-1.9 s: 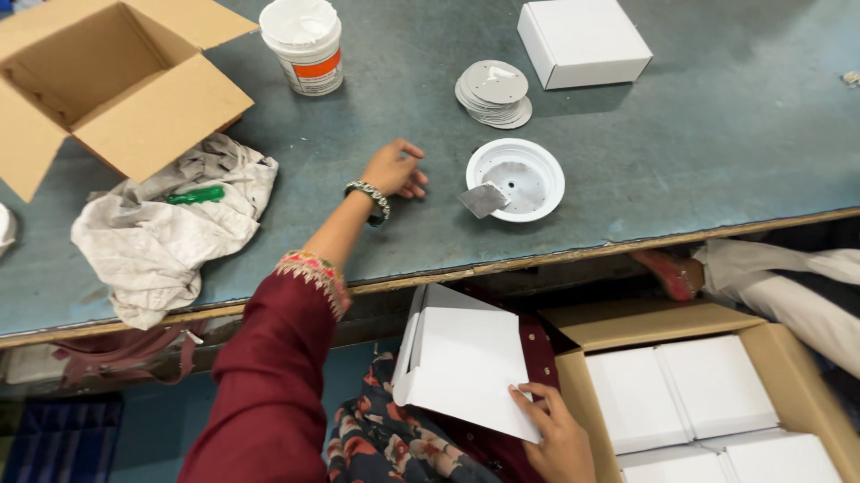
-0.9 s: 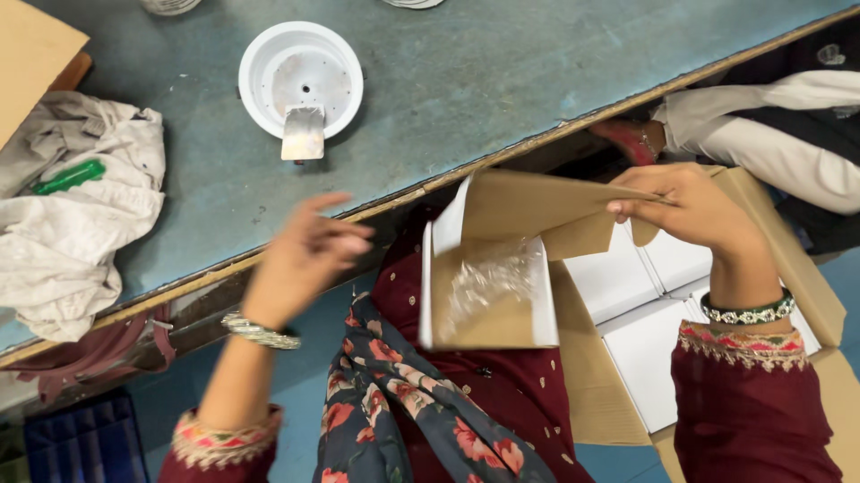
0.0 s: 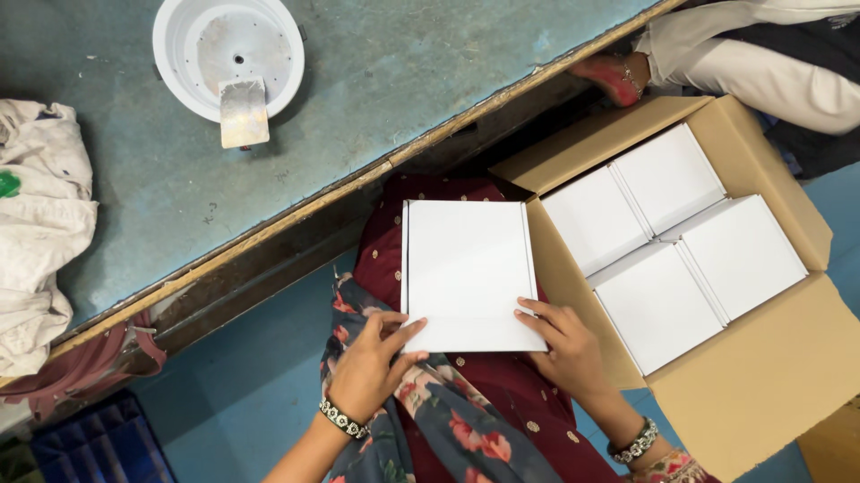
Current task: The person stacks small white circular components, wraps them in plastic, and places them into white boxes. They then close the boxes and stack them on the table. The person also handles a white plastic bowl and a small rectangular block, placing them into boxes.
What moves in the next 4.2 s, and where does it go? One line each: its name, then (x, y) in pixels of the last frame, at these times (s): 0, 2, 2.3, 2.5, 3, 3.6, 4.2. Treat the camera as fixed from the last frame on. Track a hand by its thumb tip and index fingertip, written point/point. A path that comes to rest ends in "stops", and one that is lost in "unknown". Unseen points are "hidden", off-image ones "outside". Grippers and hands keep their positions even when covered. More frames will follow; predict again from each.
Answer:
white cardboard box: (469, 276) (396, 303) (422, 304) (476, 295) (541, 275) outside outside
left hand: (427, 356)/(424, 319) (393, 290)/(398, 248) (414, 339)/(406, 283) (422, 321)/(412, 273) (445, 319)/(431, 254) (364, 226)/(349, 223) (400, 264)/(383, 260)

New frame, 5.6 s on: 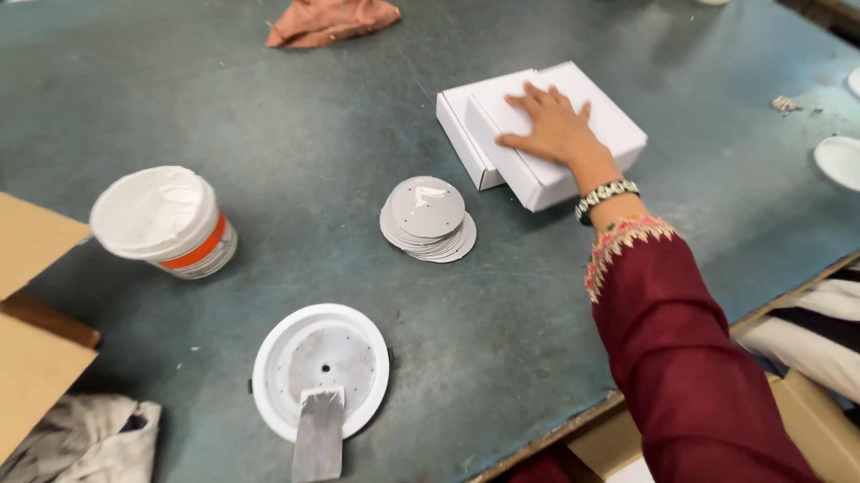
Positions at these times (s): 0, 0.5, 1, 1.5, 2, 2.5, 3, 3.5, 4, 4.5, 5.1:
white cardboard box: (558, 131) (634, 277) (636, 265) (636, 265) (636, 265) (636, 265) (636, 265) (636, 265) (573, 271) (565, 258) (589, 267)
white cardboard box: (468, 127) (468, 127) (514, 122) (492, 96) (601, 162) (613, 425) (683, 248) (637, 216) (579, 193) (561, 185) (563, 181)
left hand: (444, 480)/(431, 471) outside/(437, 478) (443, 474)/(431, 464) (435, 476)/(424, 463) (468, 476)/(451, 445) (549, 481)/(495, 403) (472, 422)/(452, 395) (474, 424)/(455, 398) (488, 446)/(464, 411) (494, 446)/(465, 411) (478, 420)/(462, 401)
right hand: (498, 144)/(509, 96) (560, 278)/(582, 228) (477, 151)/(494, 132) (477, 139)/(481, 122) (692, 228)/(697, 220) outside/(762, 433) (760, 270)/(741, 254) (710, 235)/(708, 221) (649, 209)/(646, 200) (629, 196)/(629, 192) outside

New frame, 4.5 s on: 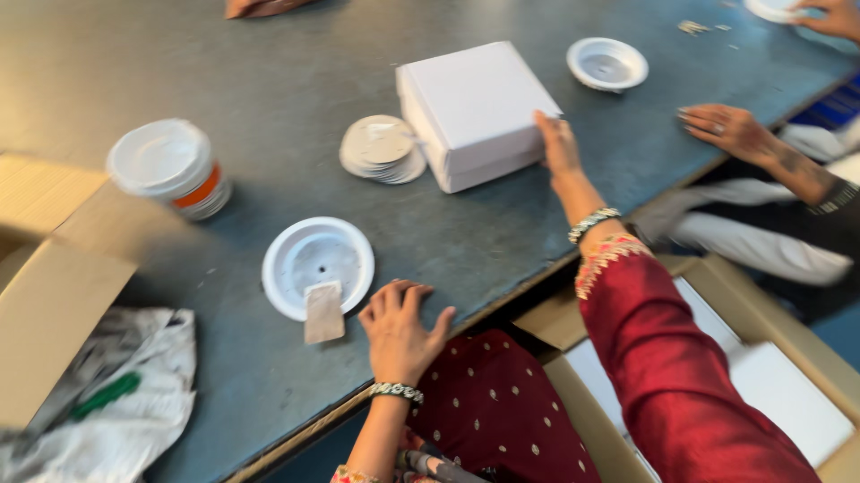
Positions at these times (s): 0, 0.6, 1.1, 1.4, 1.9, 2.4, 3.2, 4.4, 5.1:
white cardboard box: (676, 438) (676, 438) (731, 469) (728, 461) (759, 375) (516, 422) (528, 402) (495, 401) (493, 406)
round white light fixture: hidden hidden hidden hidden hidden hidden (522, 409) (494, 434) (469, 424)
clear plastic wrapper: hidden hidden hidden hidden hidden hidden (526, 408) (495, 434) (469, 422)
left hand: (450, 313)/(425, 294) (438, 305)/(423, 292) (440, 310)/(429, 296) (426, 297)/(416, 285) (417, 303)/(408, 291) (524, 465)/(515, 406) (489, 421)/(462, 359) (462, 331)/(438, 294) (540, 465)/(541, 442)
right hand: (538, 113)/(543, 116) (685, 417)/(727, 410) (642, 448)/(633, 410) (673, 473)/(642, 418) (728, 379)/(752, 342) (560, 440)/(557, 432) (566, 384)/(554, 371) (498, 438)/(496, 400) (472, 417)/(477, 391)

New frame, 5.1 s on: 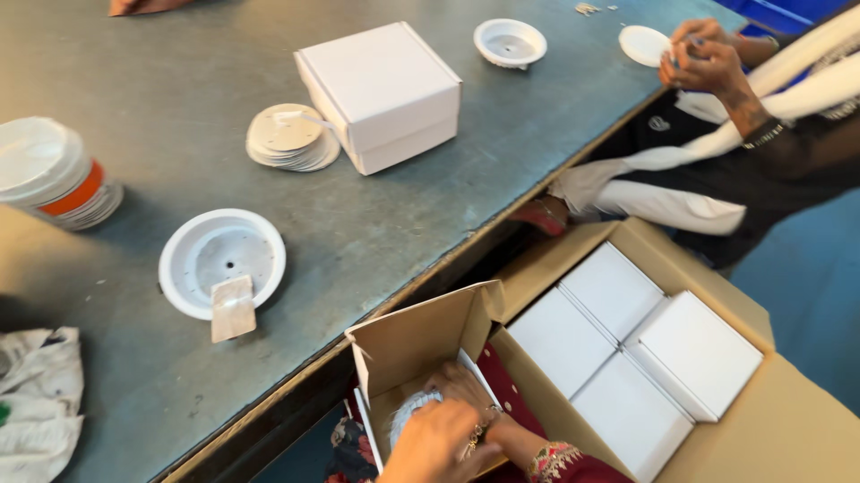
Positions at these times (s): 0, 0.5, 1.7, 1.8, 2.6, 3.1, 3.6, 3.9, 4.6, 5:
round white light fixture: (417, 419) (451, 442) (447, 410) (448, 417) (457, 437) (457, 437) (465, 453) (465, 449) (459, 442) (463, 453)
clear plastic wrapper: (417, 416) (450, 437) (449, 406) (451, 413) (456, 429) (455, 414) (463, 408) (464, 428) (447, 431) (446, 448)
left hand: (482, 445)/(481, 422) (447, 476)/(435, 390) (455, 438)/(438, 385) (451, 441)/(436, 390) (461, 423)/(441, 402) (438, 387)/(435, 384) (461, 445)/(444, 420) (457, 474)/(438, 453) (449, 459)/(434, 420) (446, 472)/(432, 423)
right hand: (423, 412)/(428, 386) (452, 430)/(449, 406) (460, 424)/(455, 393) (462, 427)/(459, 397) (455, 396)/(466, 427) (480, 407)/(474, 416) (491, 413)/(495, 399) (489, 463)/(489, 412) (477, 452)/(471, 448) (473, 462)/(456, 417)

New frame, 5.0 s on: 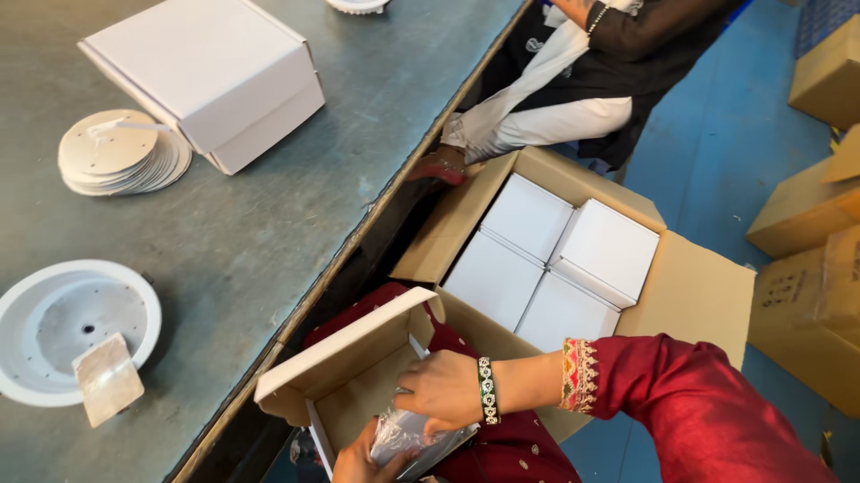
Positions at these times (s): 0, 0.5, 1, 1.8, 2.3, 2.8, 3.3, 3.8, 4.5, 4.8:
white cardboard box: (365, 389) (365, 389) (365, 389) (365, 389) (336, 401) (307, 422) (301, 433) (335, 398) (380, 375) (389, 384)
round white light fixture: (423, 436) (449, 404) (528, 165) (436, 26) hidden hidden hidden hidden hidden hidden
clear plastic wrapper: (406, 436) (436, 460) (447, 417) (442, 420) (356, 386) hidden hidden hidden hidden hidden
left hand: (413, 456)/(389, 413) (420, 454)/(405, 414) (415, 443)/(406, 420) (422, 449)/(393, 411) (333, 443)/(332, 408) outside/(281, 480) (321, 480)/(303, 444) outside/(328, 462) (363, 464)/(326, 434) (379, 473)/(337, 412)
right hand: (433, 444)/(406, 406) (470, 385)/(449, 356) (553, 118)/(547, 109) (456, 57)/(451, 55) (412, 320)/(362, 288) (416, 357)/(382, 345) (428, 395)/(406, 357) (462, 362)/(419, 355) (449, 392)/(443, 342) (457, 391)/(435, 351)

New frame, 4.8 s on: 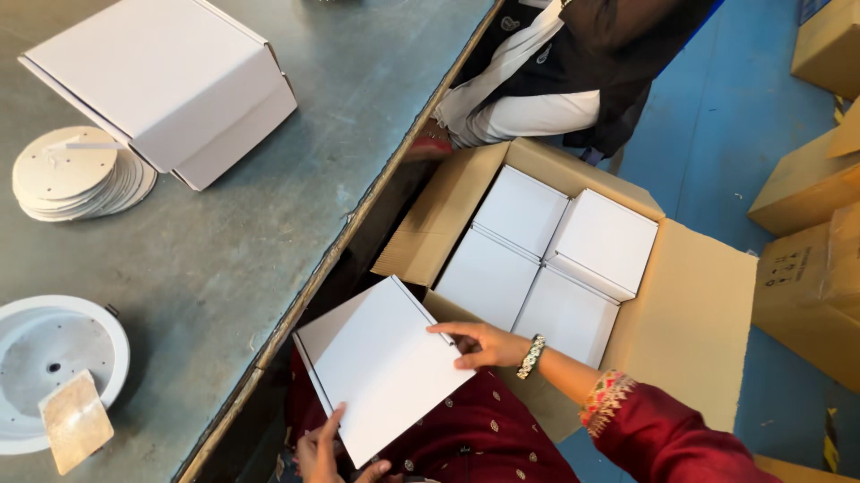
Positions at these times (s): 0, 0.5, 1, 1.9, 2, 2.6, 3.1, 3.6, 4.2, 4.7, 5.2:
white cardboard box: (383, 369) (406, 411) (369, 420) (356, 411) (348, 418) (360, 422) (410, 437) (232, 61) (138, 31) stops
left hand: (383, 455)/(335, 400) (351, 442)/(322, 409) (291, 443)/(295, 412) (347, 472)/(298, 399) outside/(288, 408) (338, 439)/(311, 429) (361, 457)/(316, 427) (259, 374)/(232, 367) (260, 370)/(236, 367) (270, 361)/(253, 354) (267, 363)/(249, 355)
right hand: (454, 369)/(430, 330) (473, 308)/(460, 343) (444, 319)/(414, 304) (446, 319)/(424, 306) (447, 316)/(425, 305) (423, 306)/(416, 337) (442, 448)/(357, 386) (264, 145)/(209, 46) (432, 196)/(445, 172) (599, 246)/(585, 257) (626, 243)/(607, 251)

